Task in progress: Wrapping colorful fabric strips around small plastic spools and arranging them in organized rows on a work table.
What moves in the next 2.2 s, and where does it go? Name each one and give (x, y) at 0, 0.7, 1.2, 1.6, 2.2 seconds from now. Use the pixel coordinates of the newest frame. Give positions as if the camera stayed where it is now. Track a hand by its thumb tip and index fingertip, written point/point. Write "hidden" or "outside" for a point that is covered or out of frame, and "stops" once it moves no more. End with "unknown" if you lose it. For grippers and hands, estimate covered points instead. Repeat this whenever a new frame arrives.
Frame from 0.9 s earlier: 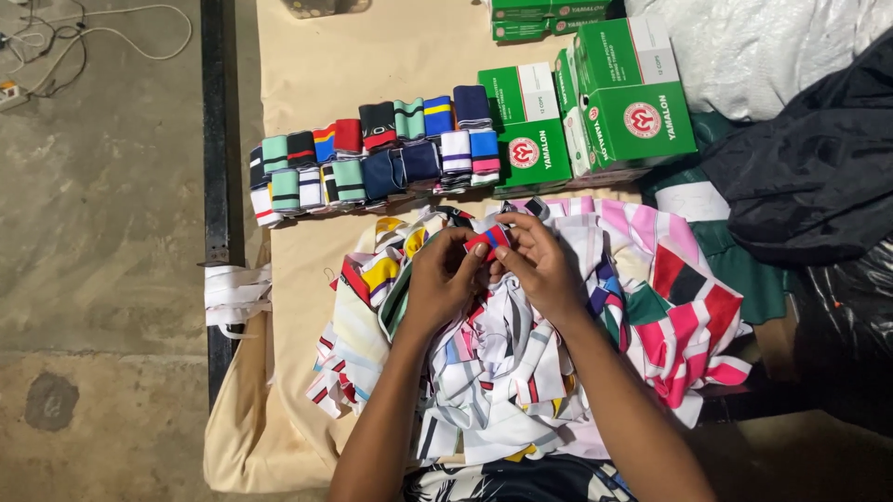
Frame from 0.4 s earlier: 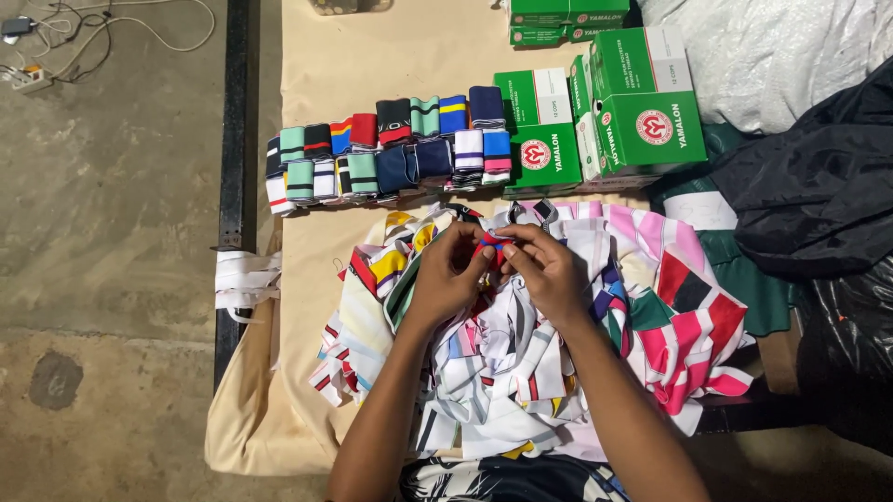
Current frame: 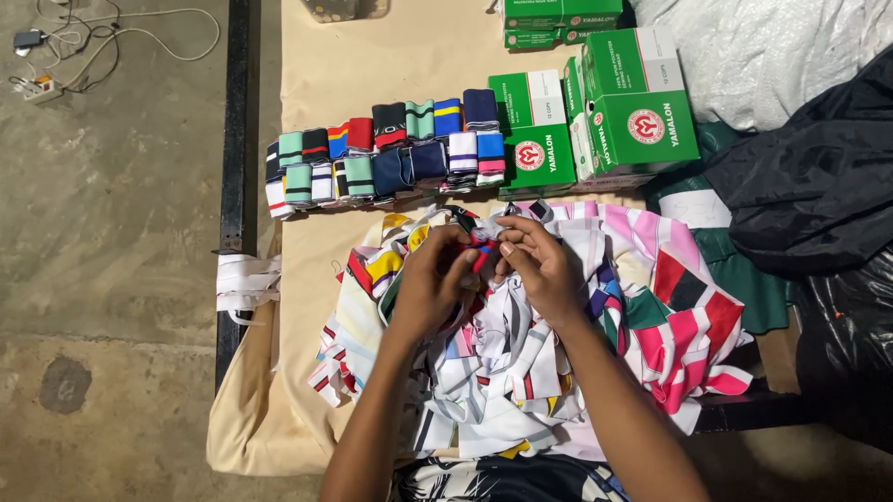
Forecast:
red and blue folded fabric strip: (480, 254) (325, 126) (339, 131) (338, 137) (337, 143)
left hand: (481, 259)/(475, 243) (334, 140)/(332, 124) (342, 139)/(346, 123) (338, 144)/(338, 131) (455, 257)/(450, 246)
right hand: (507, 243)/(500, 220) (502, 246)/(493, 226) (500, 248)/(489, 233) (502, 250)/(490, 237) (484, 266)/(474, 236)

